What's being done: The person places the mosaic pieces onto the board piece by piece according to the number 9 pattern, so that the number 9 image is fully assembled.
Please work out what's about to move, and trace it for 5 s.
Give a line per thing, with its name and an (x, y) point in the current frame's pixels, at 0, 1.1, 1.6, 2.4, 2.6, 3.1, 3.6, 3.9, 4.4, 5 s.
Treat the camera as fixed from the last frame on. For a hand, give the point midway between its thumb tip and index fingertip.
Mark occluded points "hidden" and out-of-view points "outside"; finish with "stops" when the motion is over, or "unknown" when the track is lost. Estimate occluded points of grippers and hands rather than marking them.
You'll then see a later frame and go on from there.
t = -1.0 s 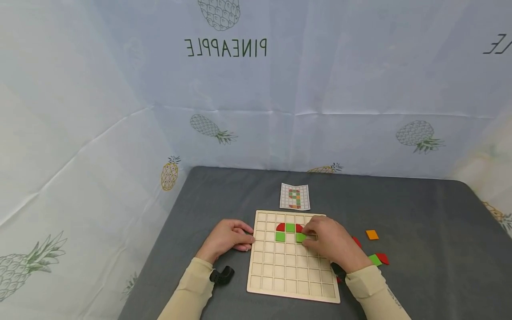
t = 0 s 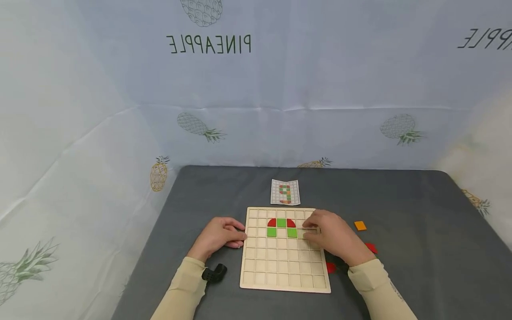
red quarter-circle tile: (371, 248) (371, 248) (373, 247) (316, 229) (301, 228) (284, 235) (274, 240) stops
right hand: (306, 236) (373, 254) (376, 253) (319, 237) (305, 235) (286, 242) (276, 247) stops

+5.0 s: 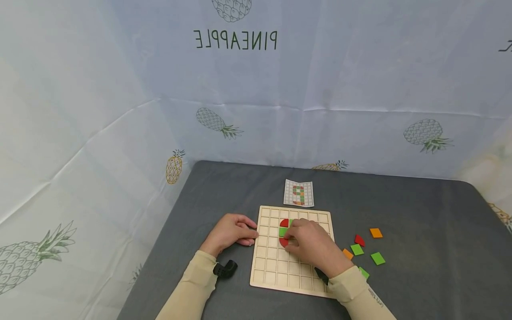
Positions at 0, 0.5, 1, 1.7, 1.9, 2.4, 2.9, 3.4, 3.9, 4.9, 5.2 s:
green square tile: (364, 273) (364, 273) (364, 273) (364, 273) (364, 273) (364, 273) (363, 270) (332, 248) (301, 239) (294, 241) (294, 242)
right hand: (286, 248) (287, 247) (287, 248) (335, 254) (355, 270) (364, 285) (364, 280) (336, 258) (305, 247) (299, 248) (298, 248)

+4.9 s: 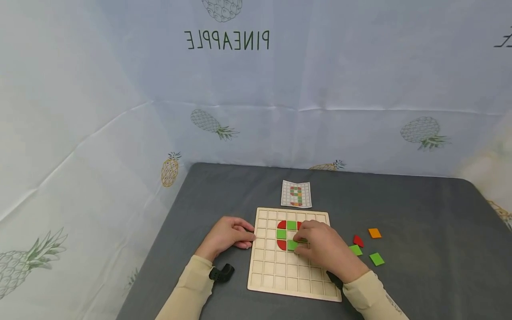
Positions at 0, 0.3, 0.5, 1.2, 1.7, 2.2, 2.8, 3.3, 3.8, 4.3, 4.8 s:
right hand: (297, 251) (296, 251) (295, 251) (295, 251) (294, 250) (302, 245) (371, 232) (376, 235) stops

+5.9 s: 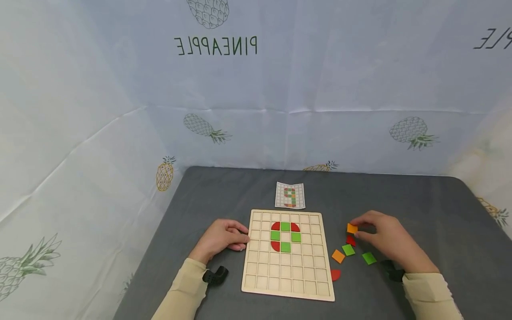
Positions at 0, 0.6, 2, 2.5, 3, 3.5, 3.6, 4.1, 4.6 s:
orange square tile: (352, 228) (329, 234) (297, 247) stops
right hand: (354, 234) (330, 239) (299, 251) (299, 251) (300, 250) (321, 250) (333, 253) (374, 263) (373, 264)

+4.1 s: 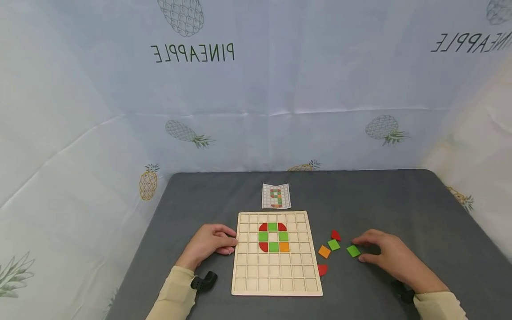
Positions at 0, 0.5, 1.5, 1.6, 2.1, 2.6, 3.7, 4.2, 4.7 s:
green square tile: (354, 251) (353, 251) (338, 248) (329, 246) (298, 249) (286, 258) stops
right hand: (357, 256) (356, 257) (340, 255) (332, 254) (300, 256) (289, 264) (289, 264) (288, 263) (291, 259)

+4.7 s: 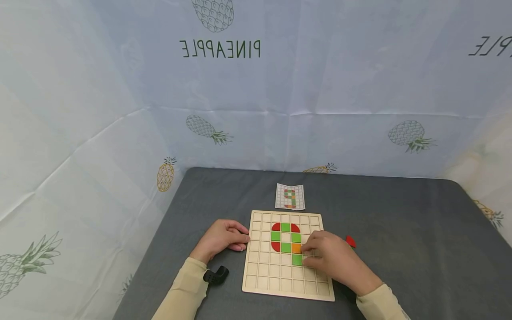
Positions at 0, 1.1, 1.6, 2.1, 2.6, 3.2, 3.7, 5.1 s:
green square tile: (349, 250) (349, 250) (352, 253) (345, 253) (320, 254) (304, 263) (299, 272) (298, 272)
right hand: (304, 262) (348, 257) (352, 259) (346, 259) (319, 259) (303, 271) (299, 279) (338, 245)

